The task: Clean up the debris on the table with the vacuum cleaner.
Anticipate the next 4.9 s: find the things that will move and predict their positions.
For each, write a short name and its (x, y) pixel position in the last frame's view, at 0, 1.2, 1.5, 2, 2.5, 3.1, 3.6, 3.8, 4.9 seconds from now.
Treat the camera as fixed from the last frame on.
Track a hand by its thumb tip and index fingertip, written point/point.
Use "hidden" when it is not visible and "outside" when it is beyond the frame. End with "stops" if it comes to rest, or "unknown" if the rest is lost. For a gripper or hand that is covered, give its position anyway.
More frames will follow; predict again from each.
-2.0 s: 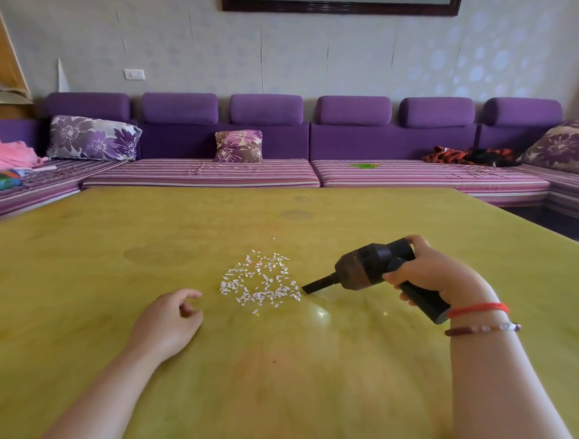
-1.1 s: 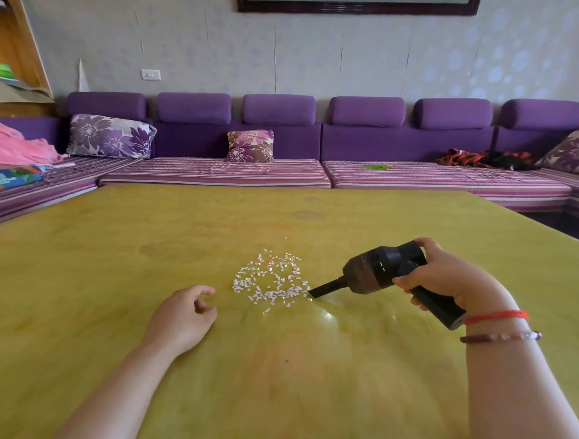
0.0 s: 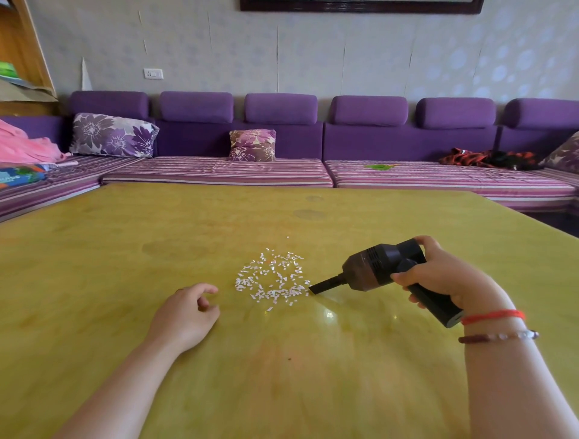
black handheld vacuum cleaner: (386, 265) (390, 264) (389, 263) (383, 262) (379, 262) (372, 259) (370, 258) (370, 258) (362, 256)
right hand: (395, 281)/(401, 244) (399, 279)/(407, 242) (398, 278)/(408, 241) (390, 274)/(403, 243) (386, 275)/(401, 243) (378, 271)/(398, 240) (374, 271)/(395, 244) (374, 270)/(394, 243) (362, 269)/(389, 243)

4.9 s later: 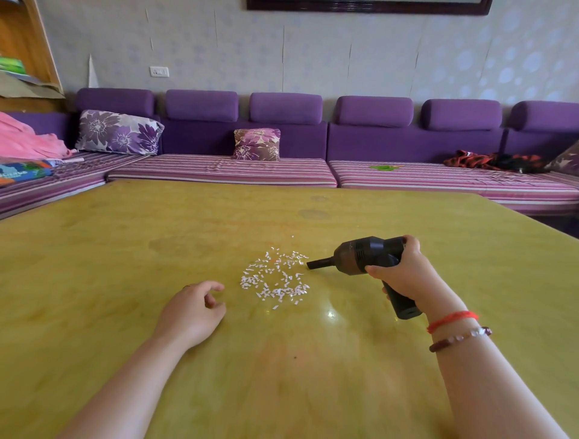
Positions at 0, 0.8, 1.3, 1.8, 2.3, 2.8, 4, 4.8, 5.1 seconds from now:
black handheld vacuum cleaner: (368, 256) (366, 254) (367, 253) (364, 252) (362, 252) (359, 252) (354, 251) (349, 250) (349, 250)
right hand: (368, 269)/(395, 244) (377, 273)/(393, 243) (378, 269)/(395, 247) (372, 268)/(391, 248) (368, 268)/(391, 245) (364, 266)/(387, 243) (356, 264)/(380, 244) (349, 264)/(379, 237) (350, 264)/(377, 239)

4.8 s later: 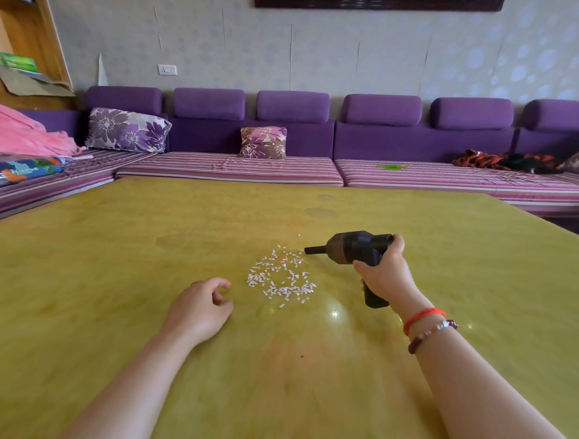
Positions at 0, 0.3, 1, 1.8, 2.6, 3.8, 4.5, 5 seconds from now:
black handheld vacuum cleaner: (356, 249) (356, 250) (377, 249) (366, 247) (379, 248) (366, 252) stops
left hand: (227, 295)/(231, 280) (227, 295)/(231, 280) (225, 285)/(229, 271) (298, 248)/(298, 253) (291, 247)/(291, 258) (229, 286)/(230, 292) (240, 290)/(240, 299) (243, 294)/(241, 301)
right hand: (357, 263)/(387, 236) (357, 263)/(385, 239) (384, 266)/(401, 241) (378, 264)/(388, 229) (386, 263)/(401, 232) (364, 263)/(390, 242) stops

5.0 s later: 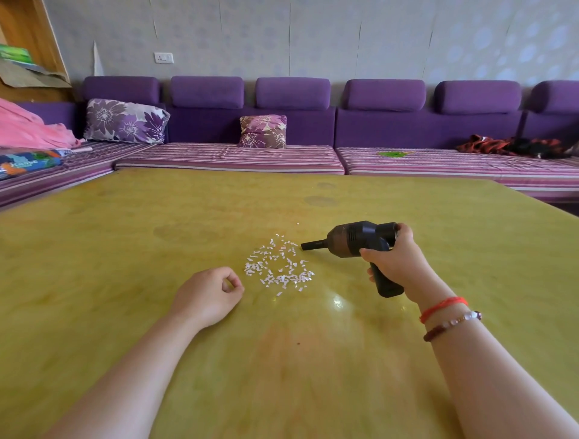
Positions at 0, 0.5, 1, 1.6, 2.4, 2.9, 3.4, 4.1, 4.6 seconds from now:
black handheld vacuum cleaner: (361, 241) (358, 241) (356, 241) (370, 244) (377, 244) (377, 245) (385, 246) stops
right hand: (361, 252)/(385, 229) (359, 253)/(379, 230) (359, 254)/(378, 228) (375, 258)/(393, 226) (384, 260)/(398, 222) (385, 264)/(398, 216) (396, 265)/(399, 226) (400, 269)/(400, 229) (400, 270)/(400, 229)

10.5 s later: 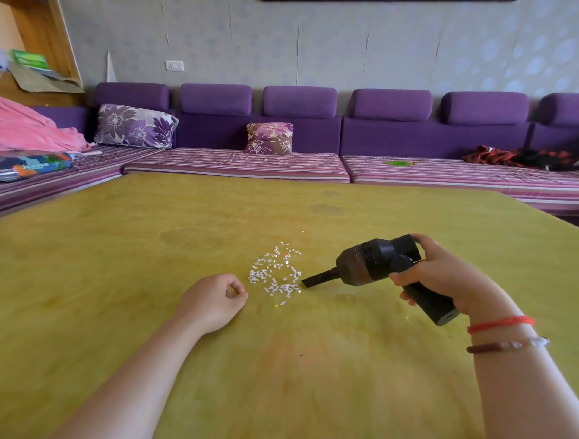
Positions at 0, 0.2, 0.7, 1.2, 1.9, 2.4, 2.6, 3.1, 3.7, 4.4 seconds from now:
black handheld vacuum cleaner: (379, 262) (380, 262) (378, 263) (377, 262) (377, 258) (371, 256) (368, 255) (363, 254) (368, 258) (361, 258)
right hand: (392, 282)/(394, 238) (393, 282)/(393, 240) (392, 284)/(391, 239) (388, 281)/(391, 238) (388, 277)/(395, 239) (380, 273)/(391, 238) (376, 272)/(388, 237) (371, 273)/(385, 237) (378, 276)/(386, 242) (370, 275)/(379, 241)

